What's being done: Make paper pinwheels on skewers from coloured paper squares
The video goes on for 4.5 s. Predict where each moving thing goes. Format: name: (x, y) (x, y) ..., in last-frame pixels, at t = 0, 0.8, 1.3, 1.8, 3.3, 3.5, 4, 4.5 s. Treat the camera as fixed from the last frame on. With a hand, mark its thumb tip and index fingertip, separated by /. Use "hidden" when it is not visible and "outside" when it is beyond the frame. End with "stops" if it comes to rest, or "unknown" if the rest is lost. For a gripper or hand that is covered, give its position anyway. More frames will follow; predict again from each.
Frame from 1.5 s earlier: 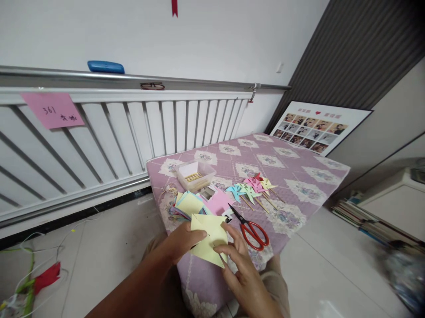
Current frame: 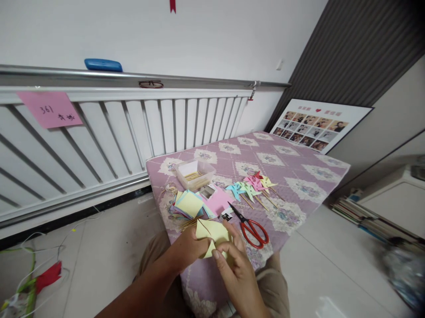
yellow paper square with diagonal cuts: (212, 235) (214, 235) (214, 235) (215, 250) (216, 240) stops
left hand: (214, 242)/(225, 232) (212, 242)/(221, 238) (212, 245)/(219, 240) (208, 255)/(214, 253) (215, 243)/(220, 233) (216, 242)/(221, 234) (215, 239)/(219, 234) (213, 236)/(216, 234)
right hand: (216, 248)/(214, 256) (219, 248)/(221, 258) (217, 247)/(221, 259) (221, 247)/(219, 238) (217, 238)/(214, 234) (218, 239)/(214, 234) (218, 237)/(216, 231) (223, 251)/(221, 246)

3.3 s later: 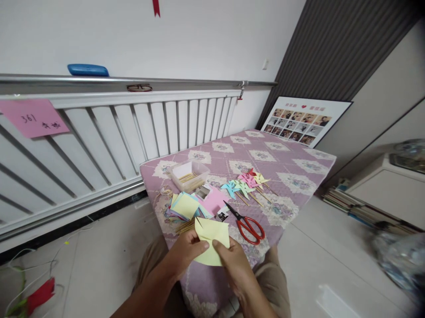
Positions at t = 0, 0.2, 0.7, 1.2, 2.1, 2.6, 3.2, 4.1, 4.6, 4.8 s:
left hand: (211, 243)/(215, 233) (211, 242)/(216, 233) (211, 239)/(215, 234) (208, 237)/(212, 234) (210, 242)/(215, 240) (212, 240)/(216, 239) (212, 239)/(215, 239) (210, 241)/(214, 240) (206, 247)/(213, 249) (205, 245)/(206, 249)
right hand: (212, 238)/(209, 234) (213, 239)/(209, 234) (213, 237)/(211, 231) (218, 251)/(216, 245) (214, 256)/(212, 261) (216, 247)/(218, 258) (218, 247)/(223, 257) (224, 238)/(227, 228) (209, 246)/(206, 237) (208, 244)/(206, 238)

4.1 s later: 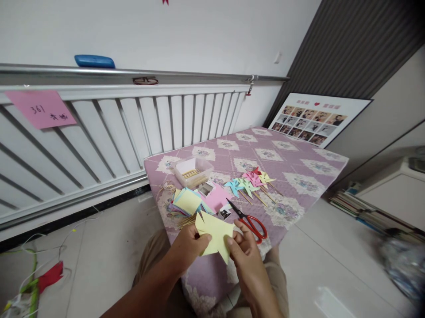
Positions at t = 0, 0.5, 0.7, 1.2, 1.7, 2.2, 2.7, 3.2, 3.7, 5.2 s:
yellow paper square with diagonal cuts: (215, 235) (213, 238) (214, 237) (210, 237) (208, 236) (204, 235) (205, 230) (207, 231) (202, 232) (200, 239)
left hand: (211, 237)/(216, 237) (208, 243)/(214, 246) (206, 241)/(208, 245) (204, 239)/(206, 242) (201, 238)/(202, 242) (199, 236)/(200, 239) (203, 246)/(204, 230) (204, 234)/(206, 227) (200, 229)/(201, 227) unknown
right hand: (226, 236)/(230, 226) (211, 243)/(208, 233) (210, 241)/(207, 235) (208, 238)/(206, 233) (206, 237)/(205, 232) (201, 235)/(201, 233) (205, 230)/(206, 222) (207, 232)/(206, 223) (224, 232)/(222, 230) (210, 257)/(201, 250)

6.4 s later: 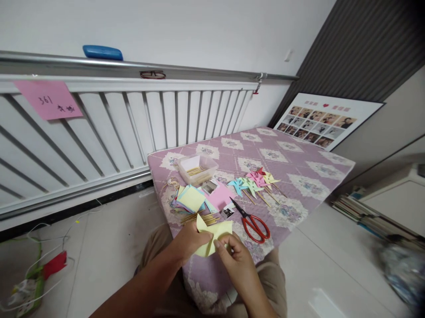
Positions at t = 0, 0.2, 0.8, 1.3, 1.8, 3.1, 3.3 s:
right hand: (216, 240)/(221, 251) (218, 240)/(224, 253) (217, 239)/(223, 251) (229, 229)/(233, 223) (228, 229)/(229, 233) (221, 245)/(211, 237) (219, 245)/(209, 238)

